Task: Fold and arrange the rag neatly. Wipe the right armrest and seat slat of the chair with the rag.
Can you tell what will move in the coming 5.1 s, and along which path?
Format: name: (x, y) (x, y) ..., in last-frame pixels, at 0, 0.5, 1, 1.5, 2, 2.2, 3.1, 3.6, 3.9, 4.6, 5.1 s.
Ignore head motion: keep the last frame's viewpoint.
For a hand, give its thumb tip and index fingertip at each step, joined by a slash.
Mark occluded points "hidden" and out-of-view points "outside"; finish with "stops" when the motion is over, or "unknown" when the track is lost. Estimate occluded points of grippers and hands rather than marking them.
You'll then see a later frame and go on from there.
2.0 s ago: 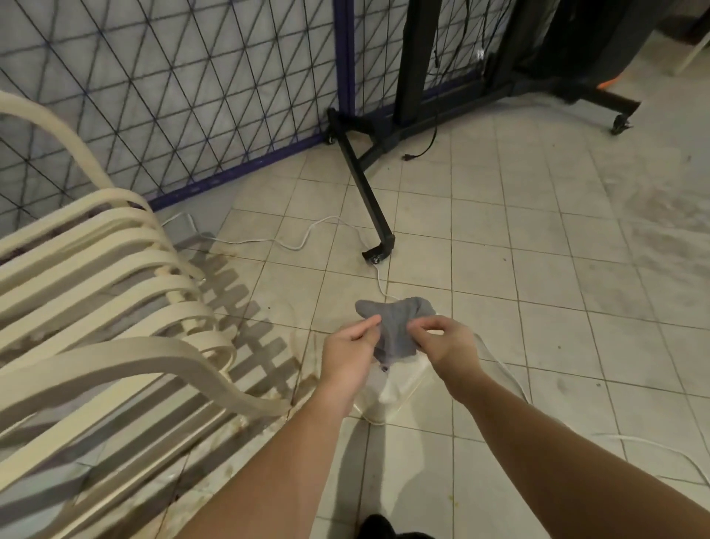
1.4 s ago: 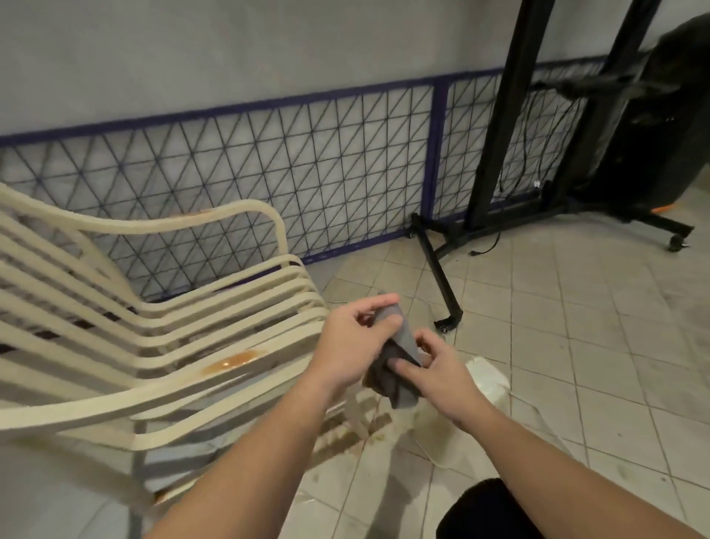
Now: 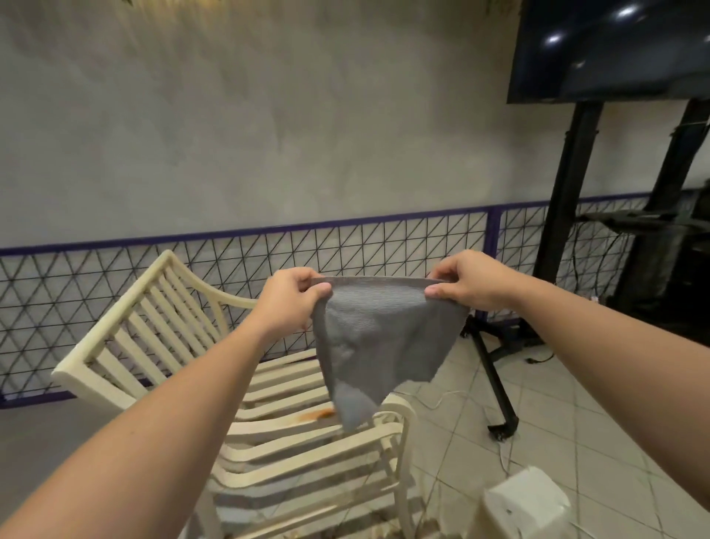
gray cloth rag: (383, 337) (381, 370) (384, 377) (392, 356) (387, 352) (383, 358) (370, 372) (368, 372) (381, 360) (421, 430) (415, 419)
left hand: (327, 284)/(328, 291) (344, 309)/(350, 318) (363, 295)/(381, 310) (369, 281)/(395, 299) (370, 320)/(342, 276) (372, 338)/(370, 336) (350, 356)/(343, 331) (344, 354)/(345, 336) (357, 337)/(359, 342) (372, 419)/(371, 408) (352, 425)/(359, 391)
right hand: (424, 292)/(426, 293) (403, 303)/(406, 301) (377, 297)/(385, 289) (388, 301)/(390, 278) (397, 283)/(383, 255) (398, 301)/(381, 275) (375, 346)/(380, 333) (372, 350)/(378, 351) (376, 354)/(390, 345) (411, 405)/(402, 409) (410, 415)/(402, 392)

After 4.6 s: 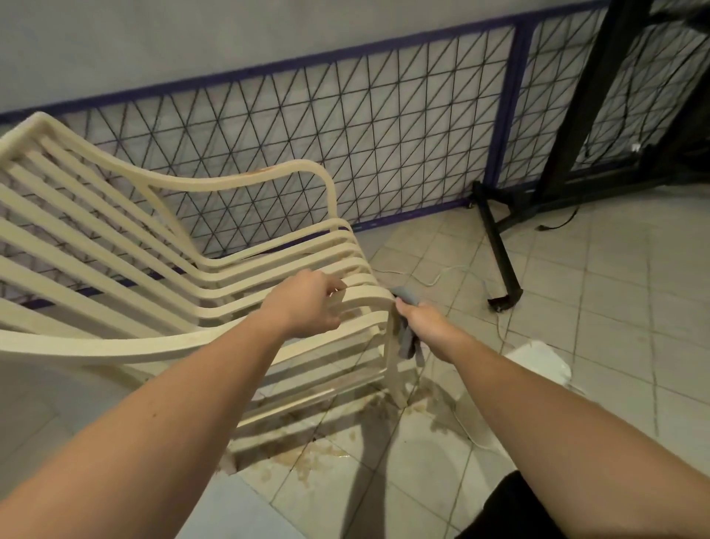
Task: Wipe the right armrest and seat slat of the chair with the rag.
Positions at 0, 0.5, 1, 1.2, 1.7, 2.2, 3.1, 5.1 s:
gray cloth rag: (407, 323) (397, 314) (374, 306) (337, 310) (401, 328) (395, 328) (324, 370) (343, 392)
left hand: (340, 319)/(341, 304) (314, 329)/(324, 285) (295, 324)/(297, 281) (299, 328)/(303, 284) (370, 313)/(373, 287) (381, 309)/(370, 308) (288, 335)/(294, 328) (305, 318)/(305, 315)
right hand: (395, 295)/(384, 301) (391, 310)/(380, 283) (371, 311)/(366, 275) (340, 329)/(318, 292) (397, 315)/(394, 289) (390, 318)/(389, 297) (316, 374)/(322, 346) (344, 405)/(339, 406)

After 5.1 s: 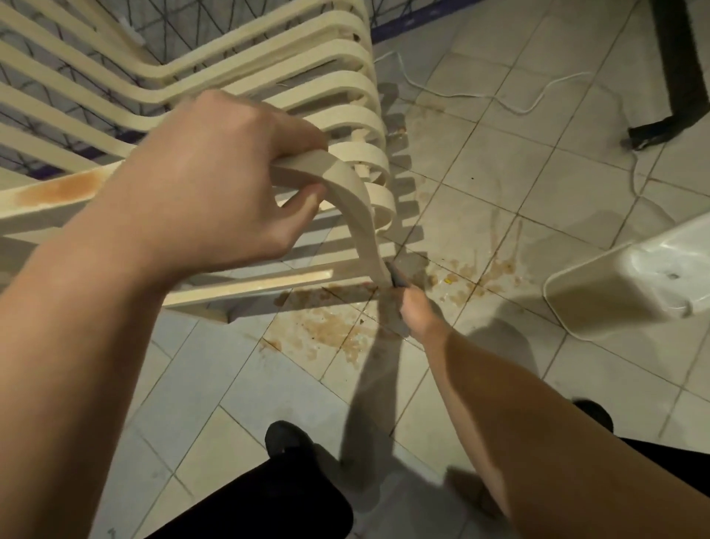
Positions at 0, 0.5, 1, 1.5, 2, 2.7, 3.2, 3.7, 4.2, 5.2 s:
gray cloth rag: (396, 278) (398, 282) (395, 279) (356, 212) (257, 187) (346, 220) (343, 162) (408, 215) (398, 205) (406, 233)
right hand: (399, 295)/(391, 294) (387, 300)/(384, 273) (391, 299)/(389, 296) (348, 224)/(347, 148) (258, 177)/(222, 117) (351, 220)/(346, 172) (363, 158)/(329, 101) (407, 219)/(409, 186) (407, 203)/(430, 173) (404, 229)/(412, 209)

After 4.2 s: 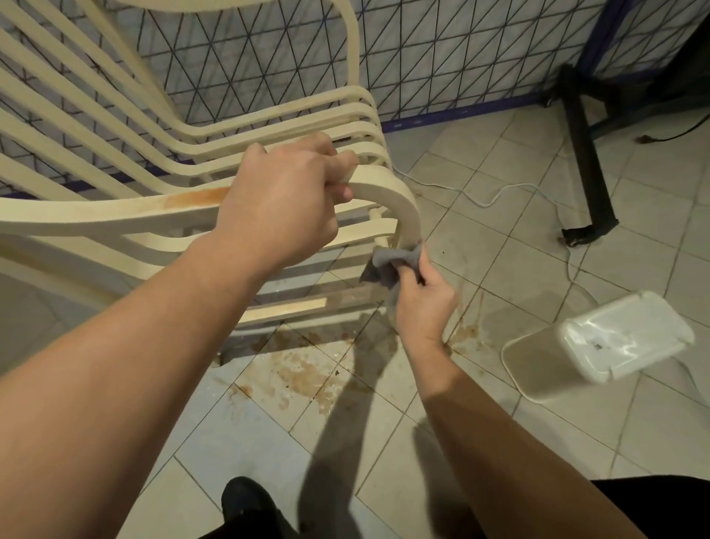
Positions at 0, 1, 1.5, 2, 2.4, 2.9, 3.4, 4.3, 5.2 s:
gray cloth rag: (392, 267) (393, 291) (391, 292) (350, 201) (317, 185) (294, 199) (292, 204) (350, 197) (337, 215)
left hand: (341, 176)/(353, 170) (341, 171)/(354, 167) (309, 205)/(321, 151) (129, 328)/(125, 316) (188, 252)/(177, 230) (157, 253)/(151, 231) (153, 236)/(178, 245) (161, 245)/(173, 227) (179, 249)/(193, 231)
right hand: (399, 267)/(418, 246) (393, 287)/(400, 272) (395, 285)/(391, 284) (354, 197)/(340, 146) (317, 207)/(280, 181) (298, 214)/(260, 186) (299, 211)/(259, 185) (365, 201)/(325, 183) (354, 236)/(299, 208)

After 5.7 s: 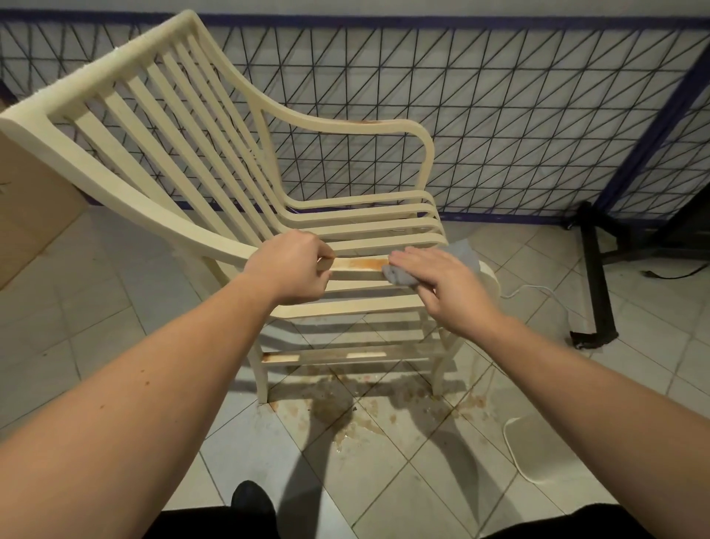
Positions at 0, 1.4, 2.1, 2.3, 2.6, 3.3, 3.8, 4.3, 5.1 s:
gray cloth rag: (413, 271) (435, 245) (365, 255) (403, 254) (433, 267) (424, 249) (383, 273) (371, 277) (340, 270)
left hand: (330, 269)/(330, 264) (294, 266)/(292, 272) (301, 270)/(318, 262) (302, 265)/(301, 256) (300, 265)/(298, 262) (296, 264)/(297, 264) stops
right hand: (416, 288)/(388, 262) (444, 243)/(428, 236) (359, 248)/(351, 263) (403, 248)/(393, 261) (443, 285)/(417, 269) (440, 257)/(409, 234) (390, 288)/(368, 261) (383, 293)/(352, 273) (347, 290)/(343, 257)

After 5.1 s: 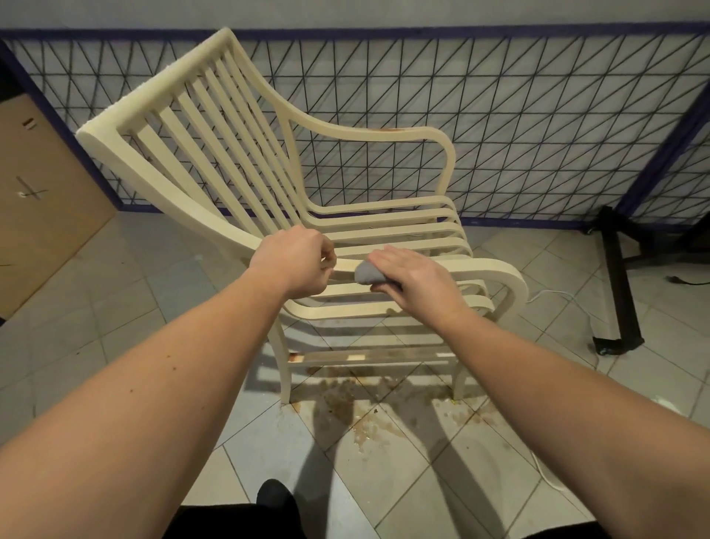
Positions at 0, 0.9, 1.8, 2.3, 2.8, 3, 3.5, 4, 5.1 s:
gray cloth rag: (372, 272) (366, 266) (371, 269) (366, 276) (310, 268) (336, 271) (392, 273) (262, 252) (325, 268)
left hand: (329, 266)/(331, 269) (315, 271)/(324, 250) (287, 270)/(282, 270) (296, 274)/(289, 270) (294, 269)/(258, 265) (289, 268)/(256, 267) (260, 266)/(268, 232) (246, 253)/(231, 248) (238, 263)/(239, 250)
right hand: (379, 292)/(374, 259) (374, 276)/(364, 249) (380, 284)/(366, 264) (380, 293)/(364, 267) (313, 281)/(301, 251) (340, 290)/(337, 264) (396, 289)/(391, 260) (268, 274)/(265, 250) (323, 285)/(325, 282)

